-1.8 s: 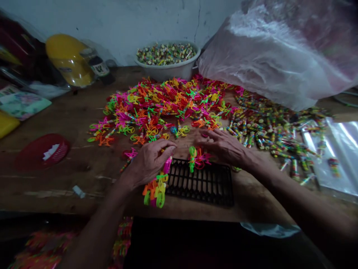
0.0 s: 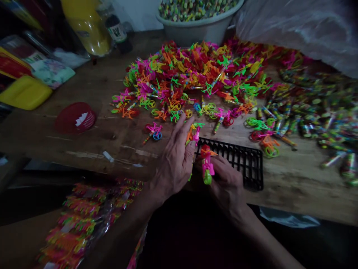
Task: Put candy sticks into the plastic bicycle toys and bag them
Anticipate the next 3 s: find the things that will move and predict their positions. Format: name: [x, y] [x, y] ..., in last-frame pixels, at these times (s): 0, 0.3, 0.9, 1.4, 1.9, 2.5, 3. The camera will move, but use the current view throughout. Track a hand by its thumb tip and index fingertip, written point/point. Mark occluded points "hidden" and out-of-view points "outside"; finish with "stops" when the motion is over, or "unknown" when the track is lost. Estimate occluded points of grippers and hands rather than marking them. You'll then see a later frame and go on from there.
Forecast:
pink and green toy bicycle with candy stick: [207, 165] [202, 166] [196, 157] [202, 165] stops
pink toy bicycle with candy stick: [222, 117] [222, 117] [222, 117] [222, 117] [226, 122] [221, 140] [211, 136]
left hand: [194, 143]/[198, 120] [193, 143]/[196, 121] [198, 160]/[205, 135] [212, 161]/[210, 131] [199, 146]/[209, 120] [204, 124]/[210, 121] [203, 125]/[210, 125]
right hand: [207, 171]/[200, 166] [203, 171]/[197, 170] [200, 171]/[198, 174] [223, 156]/[218, 146] [238, 129]/[238, 131] [218, 147]/[212, 145] [211, 144]/[203, 142]

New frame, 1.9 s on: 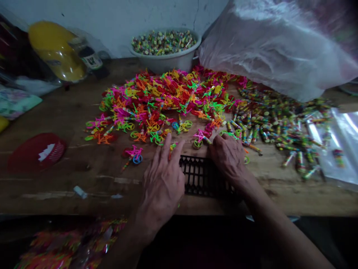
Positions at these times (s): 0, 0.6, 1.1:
pink toy bicycle with candy stick: [201, 138] [196, 159] [188, 155]
left hand: [176, 168]/[182, 142] [177, 147]/[183, 142] [176, 148]/[184, 146]
right hand: [212, 144]/[212, 145] [195, 166]/[188, 164] [188, 163]/[181, 163]

